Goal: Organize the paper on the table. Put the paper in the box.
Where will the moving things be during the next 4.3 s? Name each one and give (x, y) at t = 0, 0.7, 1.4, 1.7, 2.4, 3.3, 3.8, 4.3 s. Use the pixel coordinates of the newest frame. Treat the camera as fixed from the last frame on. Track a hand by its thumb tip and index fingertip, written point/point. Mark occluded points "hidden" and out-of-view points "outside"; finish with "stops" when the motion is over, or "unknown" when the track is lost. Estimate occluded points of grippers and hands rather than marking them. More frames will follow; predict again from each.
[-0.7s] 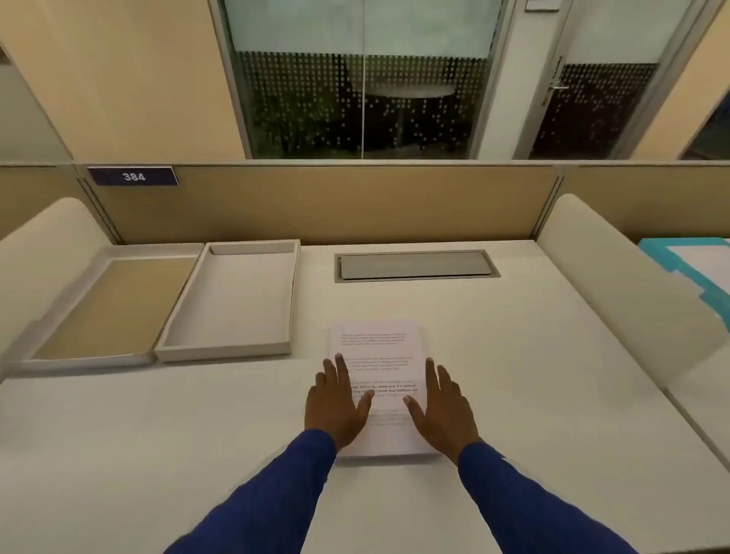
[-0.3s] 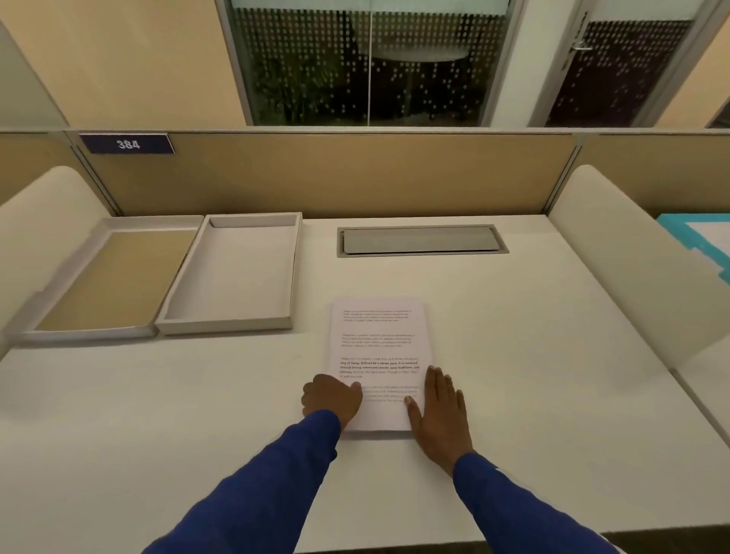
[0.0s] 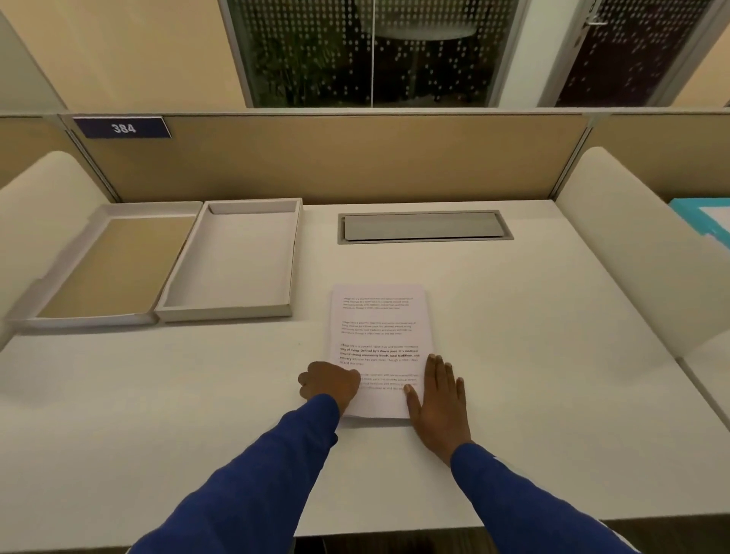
stack of printed paper: (382, 351) (383, 349) (388, 348) (387, 348) (307, 301) (234, 256) (240, 259) (240, 254)
left hand: (353, 374)/(327, 376) (360, 354)/(349, 361) (355, 345)/(357, 351) (351, 361)/(351, 353) (266, 314)/(273, 300) (205, 274)/(207, 266) (212, 257)/(207, 263) (210, 255)/(198, 255)
right hand: (411, 386)/(436, 355) (411, 386)/(436, 356) (411, 384)/(435, 355) (413, 380)/(437, 351) (347, 302)/(353, 294) (265, 255)/(271, 258) (263, 256)/(278, 258) (260, 256)/(280, 247)

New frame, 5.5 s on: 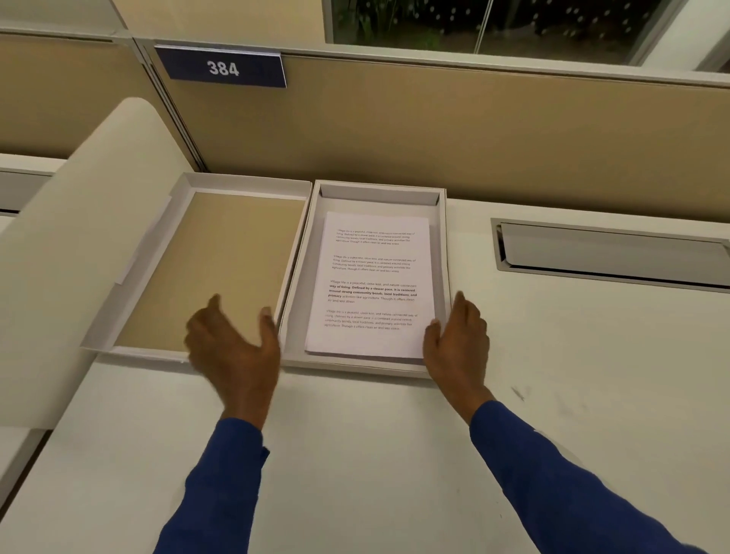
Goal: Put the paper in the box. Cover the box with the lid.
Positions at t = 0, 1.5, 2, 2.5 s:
green and white box lid: (209, 270) (368, 278) (375, 284) (373, 286)
left hand: (262, 311)/(212, 301) (331, 390)/(337, 350) (332, 368)/(289, 338) (338, 370)/(299, 339)
right hand: (435, 321)/(461, 294) (467, 291)/(463, 289) (464, 336)/(465, 315) (444, 361)/(467, 329)

